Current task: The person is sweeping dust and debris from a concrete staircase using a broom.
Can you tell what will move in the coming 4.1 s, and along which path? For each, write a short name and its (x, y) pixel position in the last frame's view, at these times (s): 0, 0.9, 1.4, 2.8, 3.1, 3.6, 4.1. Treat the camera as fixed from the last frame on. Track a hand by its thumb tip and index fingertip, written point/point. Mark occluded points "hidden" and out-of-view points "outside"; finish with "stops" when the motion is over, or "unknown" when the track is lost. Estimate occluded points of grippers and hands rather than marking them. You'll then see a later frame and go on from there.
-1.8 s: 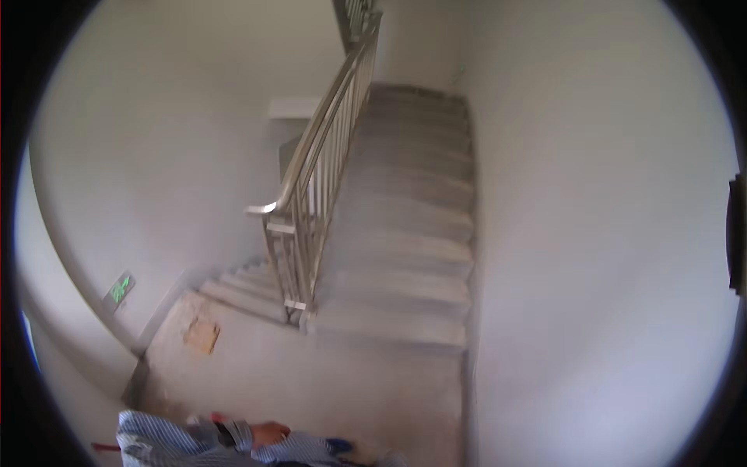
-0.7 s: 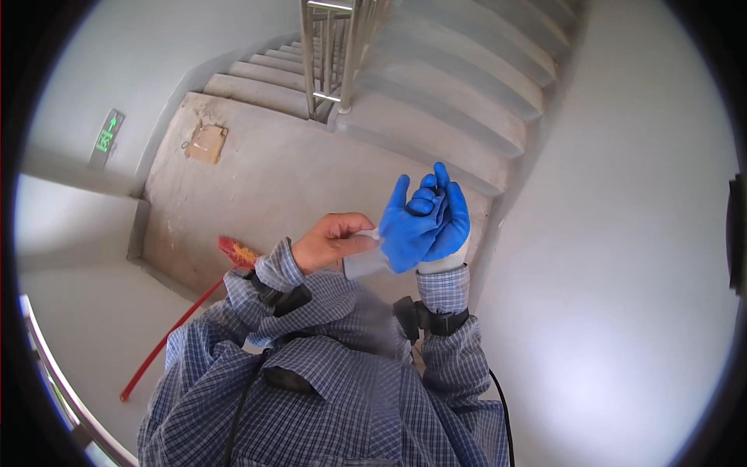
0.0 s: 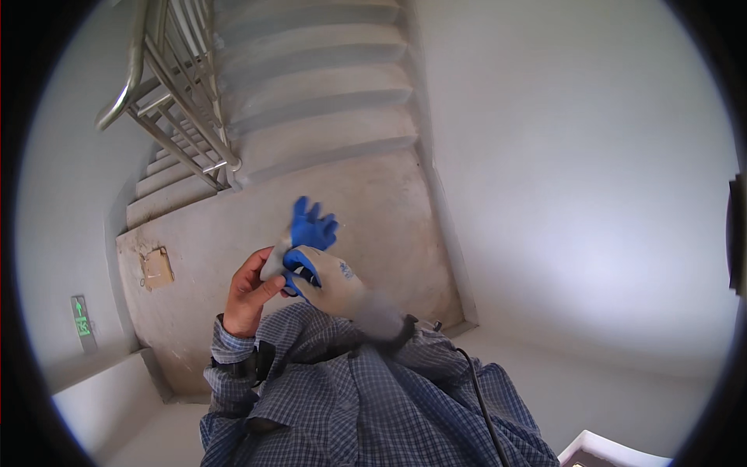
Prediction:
blue and grey work glove: (301, 235) (392, 241) (366, 237) (359, 199) (363, 187) (332, 190) hidden
left hand: (281, 276)/(282, 253) (379, 258)/(386, 246) (348, 240)/(358, 234) (349, 202)/(362, 195) (349, 187)/(363, 165) (318, 166)/(334, 142) (269, 162)/(283, 126)
right hand: (294, 286)/(294, 258) (397, 237)/(394, 227) (379, 258)/(374, 249) (392, 247)/(383, 243) (381, 253)/(376, 247) (364, 245)/(376, 244) (346, 263)/(352, 257)

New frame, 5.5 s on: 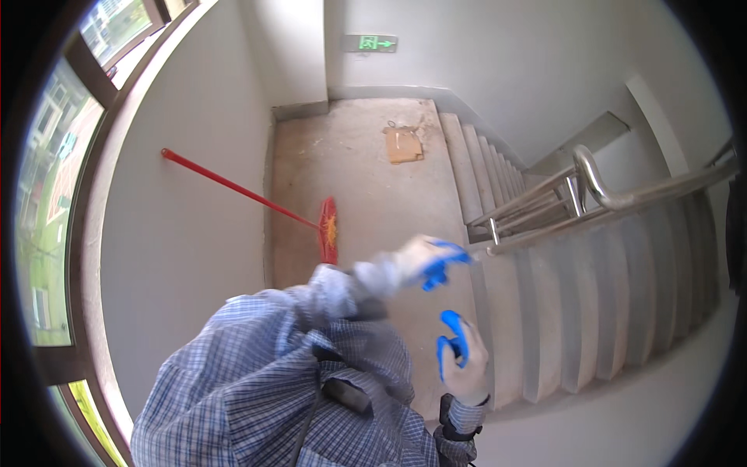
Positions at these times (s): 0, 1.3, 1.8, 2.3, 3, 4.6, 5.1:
red broom: (268, 203) (304, 205) (526, 402) outside (596, 461) (589, 413) (572, 454)
left hand: (453, 249)/(459, 257) (286, 172)/(285, 175) (472, 387)/(471, 379) (505, 414)/(510, 411) (549, 431)/(553, 427) (535, 420)/(535, 418) (515, 448)/(517, 446)
right hand: (451, 341)/(454, 321) (449, 378)/(462, 368) (527, 418)/(546, 412) unknown

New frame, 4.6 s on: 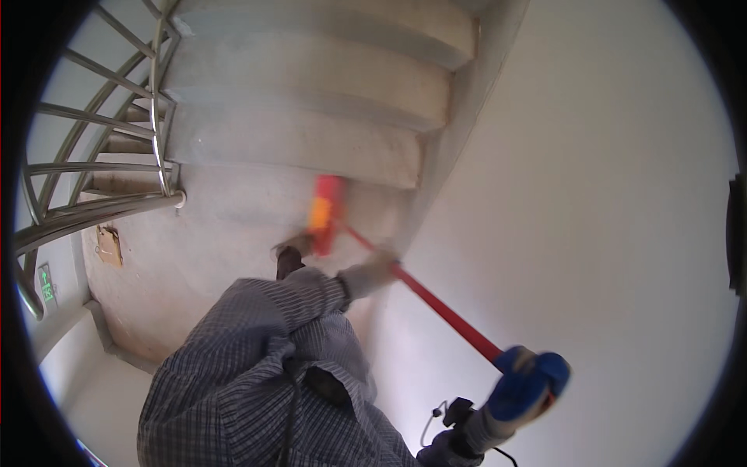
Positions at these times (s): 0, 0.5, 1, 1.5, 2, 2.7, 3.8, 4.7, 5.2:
red broom: (403, 276) (444, 336) (444, 385) (316, 437) (374, 439) (412, 426) (399, 407) (393, 355) (281, 361)
left hand: (397, 268)/(394, 267) (414, 322)/(414, 317) (446, 419)/(444, 419) outside outside outside (419, 428)/(416, 429) (414, 423)/(420, 423) (271, 428)/(286, 436)
right hand: (536, 366)/(530, 365) (524, 445)/(522, 443) (413, 406)/(405, 392) (264, 402)/(260, 398) (366, 414)/(363, 411) (399, 394)/(399, 394) (388, 378)/(388, 379) (374, 313)/(371, 312) (264, 323)/(267, 327)

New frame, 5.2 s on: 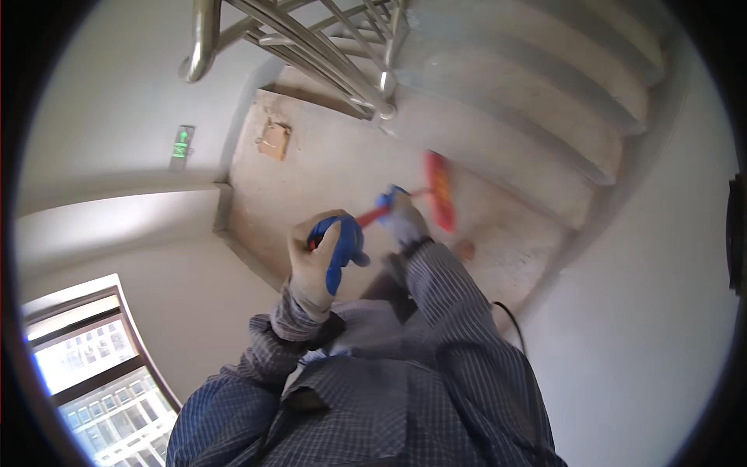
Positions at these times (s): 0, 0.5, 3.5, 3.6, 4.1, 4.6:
red broom: (378, 212) (369, 227) (200, 126) (195, 101) (176, 125) (180, 101)
left hand: (329, 227)/(339, 252) (292, 199)/(295, 208) (168, 114)/(168, 119) (148, 104)/(150, 110) (144, 121)/(144, 126) (149, 138)/(154, 134)
right hand: (373, 201)/(374, 205) (398, 204)/(396, 218) (224, 124)/(224, 128) (205, 106)/(206, 107) (197, 124)/(201, 122) (182, 97)/(180, 99)

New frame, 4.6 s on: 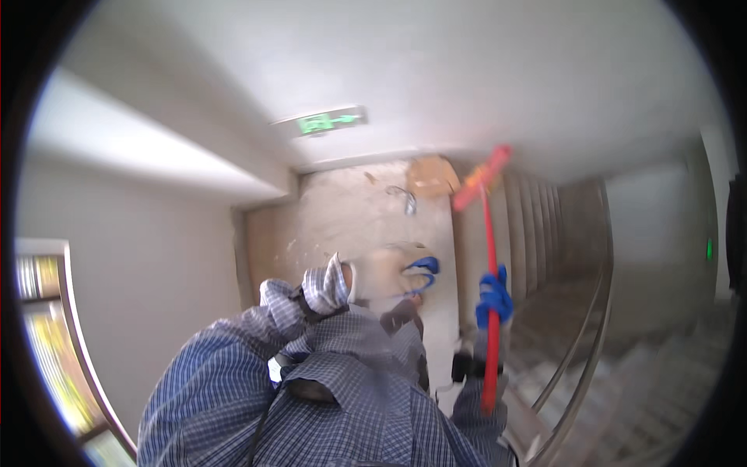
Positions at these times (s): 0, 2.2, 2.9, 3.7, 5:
red broom: (493, 263) (290, 394) (252, 319) (296, 217) (500, 226)
left hand: (424, 284)/(430, 269) (299, 370)/(299, 368) (273, 302)/(272, 302) (349, 212)/(348, 204) (471, 230)/(474, 230)
right hand: (501, 279)/(498, 273) (272, 408)/(269, 406) (224, 320)/(220, 321) (241, 229)/(237, 229) (549, 249)/(545, 228)

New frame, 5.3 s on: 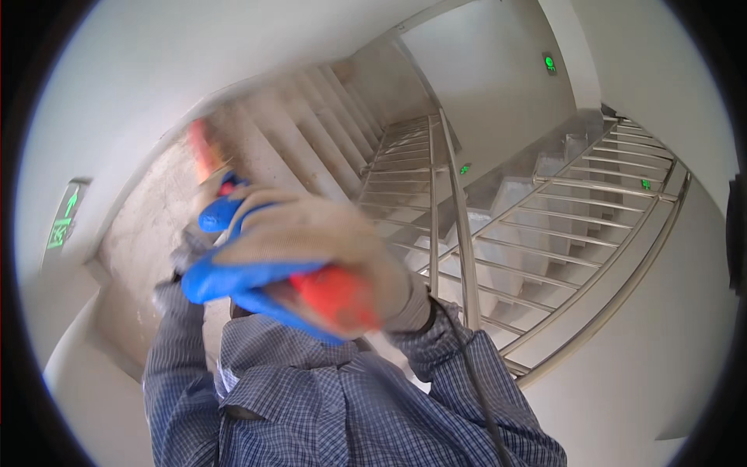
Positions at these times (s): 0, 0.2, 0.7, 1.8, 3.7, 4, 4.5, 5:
red broom: (229, 189) (182, 234) (303, 124) (242, 87) (248, 180) (239, 96) (224, 98) (280, 148)
left hand: (226, 187)/(226, 184) (183, 239)/(182, 236) (285, 115)/(287, 115) (254, 122)/(249, 113) (228, 208)/(228, 208) (236, 103)/(234, 105) (209, 101)/(208, 102) (269, 144)/(263, 152)
right hand: (245, 287)/(213, 274) (226, 238)/(219, 230) (318, 166)/(311, 146) (360, 11)/outside (332, 90)/(323, 88) outside outside outside

